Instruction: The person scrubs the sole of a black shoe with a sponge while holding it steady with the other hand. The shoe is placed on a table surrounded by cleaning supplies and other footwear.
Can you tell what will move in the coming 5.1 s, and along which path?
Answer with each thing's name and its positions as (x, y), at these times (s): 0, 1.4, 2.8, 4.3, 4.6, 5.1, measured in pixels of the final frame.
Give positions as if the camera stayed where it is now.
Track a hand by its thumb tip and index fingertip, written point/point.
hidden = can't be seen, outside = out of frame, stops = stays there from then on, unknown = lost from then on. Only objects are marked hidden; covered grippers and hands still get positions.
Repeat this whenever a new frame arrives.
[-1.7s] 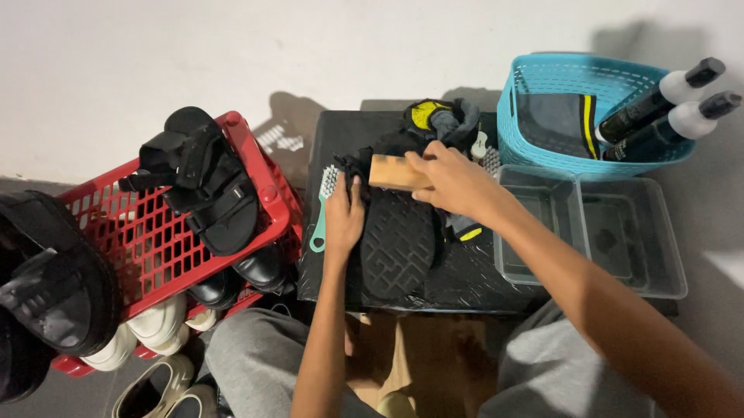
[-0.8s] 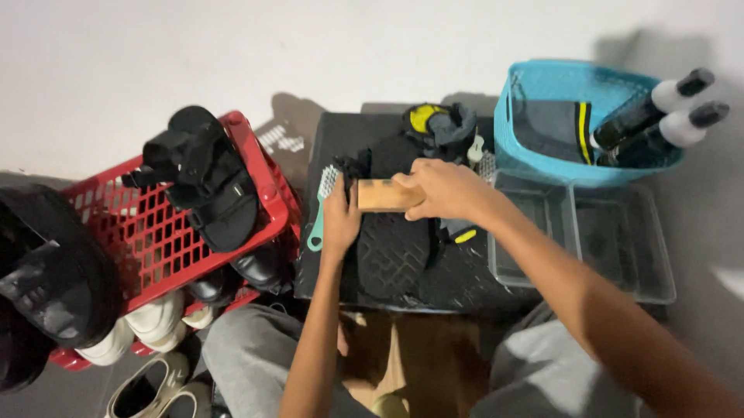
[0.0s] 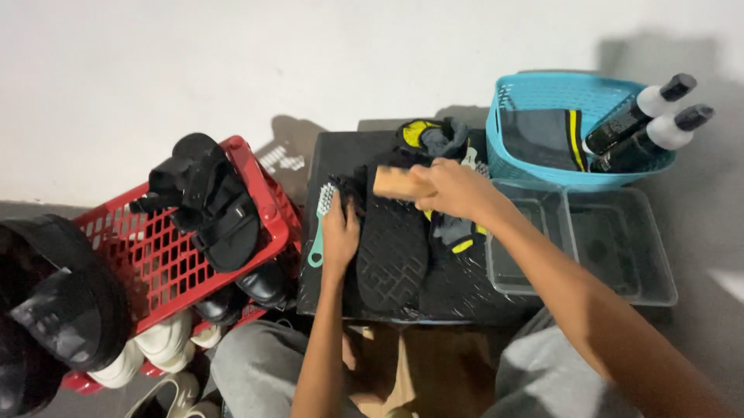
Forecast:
wooden shoe brush: (407, 183) (401, 192) (401, 190) (402, 191) (398, 200) (400, 190)
right hand: (416, 207)/(412, 173) (414, 211)/(407, 175) (417, 212)/(406, 180) (419, 213)/(408, 174) (413, 219)/(409, 190) (414, 216)/(442, 201)

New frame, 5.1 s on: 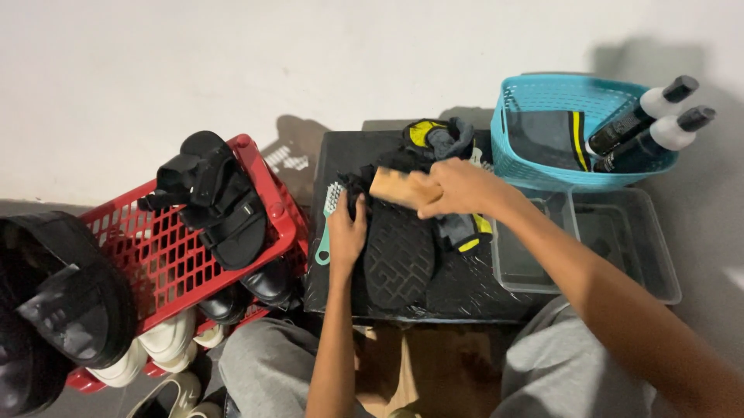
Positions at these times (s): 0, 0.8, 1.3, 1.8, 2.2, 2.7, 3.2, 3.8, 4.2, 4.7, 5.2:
wooden shoe brush: (405, 189) (398, 189) (395, 189) (393, 189) (389, 184) (389, 199) (387, 200) (390, 205) (384, 214) (405, 184) (393, 213)
left hand: (358, 198)/(359, 200) (351, 195)/(355, 200) (351, 195)/(355, 201) (349, 193)/(354, 200) (351, 193)/(354, 195) (350, 195)/(346, 190) (353, 204)/(343, 189) (349, 205)/(346, 194) (351, 210)/(349, 195) (351, 208)/(357, 201) (348, 207)/(353, 195)
right hand: (418, 215)/(446, 200) (417, 219)/(415, 172) (428, 201)/(411, 162) (427, 213)/(408, 165) (402, 218)/(399, 167) (396, 218)/(376, 176) (386, 216)/(369, 183) (397, 233)/(392, 208) (387, 241)/(392, 216) (408, 203)/(393, 169) (402, 235)/(374, 201)

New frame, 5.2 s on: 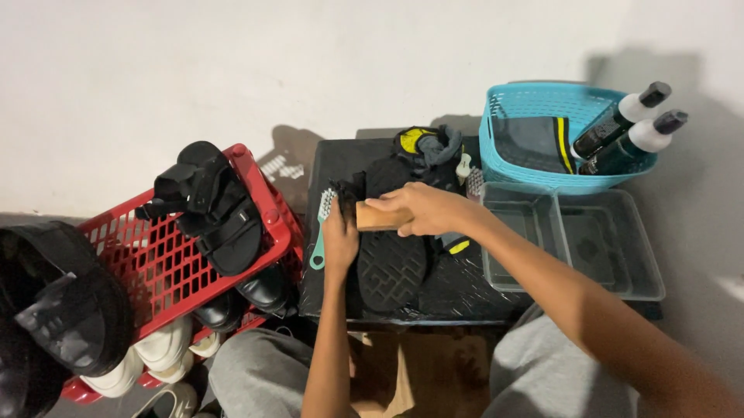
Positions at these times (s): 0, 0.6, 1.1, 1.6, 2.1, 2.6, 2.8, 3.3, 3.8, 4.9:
wooden shoe brush: (387, 215) (398, 192) (386, 207) (391, 206) (385, 188) (383, 213) (385, 211) (379, 204) stops
left hand: (344, 210)/(349, 199) (345, 210)/(350, 201) (342, 207)/(347, 203) (340, 205)/(347, 207) (338, 207)/(344, 199) (342, 206)/(340, 196) (344, 206)/(342, 194) (344, 208)/(343, 196) (343, 208)/(341, 197) (338, 211)/(331, 195)
right hand: (397, 236)/(369, 204) (407, 211)/(379, 179) (393, 226)/(369, 194) (399, 229)/(376, 198) (383, 214)/(380, 180) (387, 243)/(379, 207) (389, 235)/(371, 203) (384, 222)/(367, 196) (390, 218)/(365, 189) (384, 220)/(379, 197)

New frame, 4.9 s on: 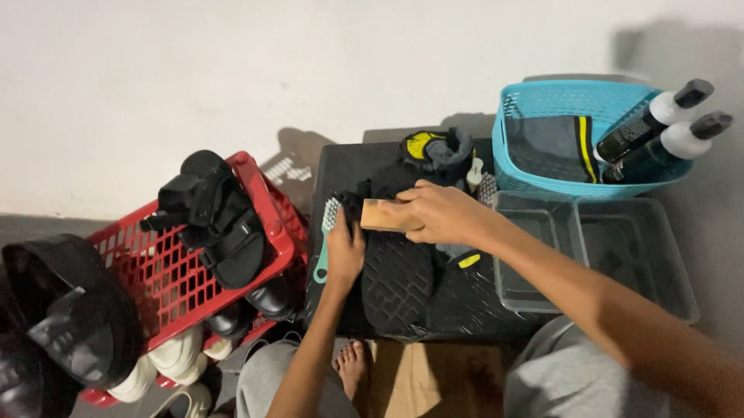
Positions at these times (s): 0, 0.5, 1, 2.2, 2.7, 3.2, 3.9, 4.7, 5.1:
wooden shoe brush: (393, 216) (398, 202) (396, 216) (403, 196) (403, 223) (404, 207) (400, 213) (405, 199) (398, 193)
left hand: (354, 222)/(346, 205) (358, 217)/(348, 202) (358, 213)/(350, 196) stops
right hand: (403, 237)/(398, 210) (412, 224)/(399, 202) (413, 233)/(390, 213) (418, 232)/(394, 213) (413, 242)/(388, 215) (415, 225)/(396, 200) (413, 228)/(394, 203) (418, 217)/(396, 191) (408, 215)/(399, 195)

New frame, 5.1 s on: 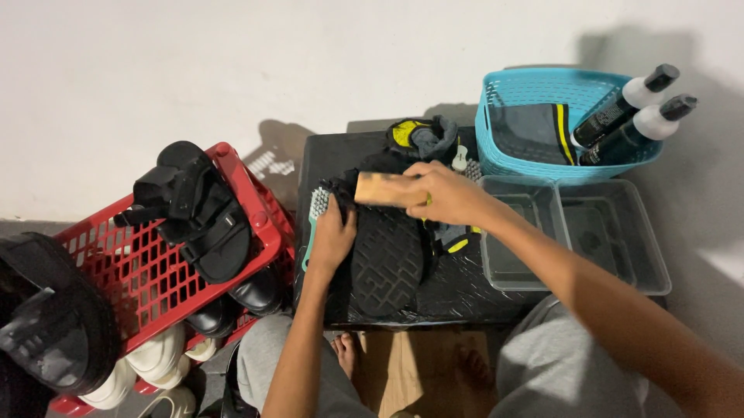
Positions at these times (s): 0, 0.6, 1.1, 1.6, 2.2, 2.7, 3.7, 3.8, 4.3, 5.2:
wooden shoe brush: (391, 190) (394, 199) (395, 184) (397, 191) (391, 188) (395, 189) (374, 196) (374, 194) (385, 215) (388, 199)
right hand: (402, 213)/(392, 193) (411, 214)/(384, 188) (411, 204)/(392, 164) (417, 207)/(391, 167) (410, 207)/(390, 172) (410, 202)/(390, 170) (368, 224)/(355, 196) (356, 215)/(355, 197) (360, 239)/(384, 216) (357, 221)/(384, 196)

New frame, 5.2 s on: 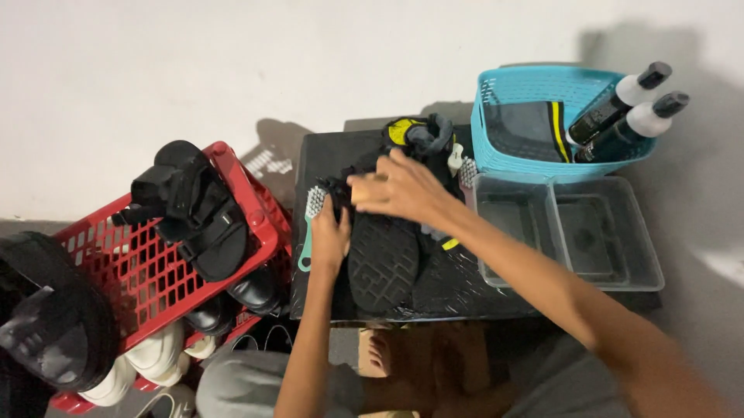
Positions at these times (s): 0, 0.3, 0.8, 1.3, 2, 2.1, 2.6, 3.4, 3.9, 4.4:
right hand: (351, 215)/(377, 190) (348, 223)/(384, 206) (356, 211)/(384, 188) (349, 180)/(381, 182) (359, 211)/(364, 186) (355, 202)/(373, 183) (369, 166)/(364, 159) (354, 208)/(345, 175) (349, 214)/(353, 190) (354, 208)/(350, 178)

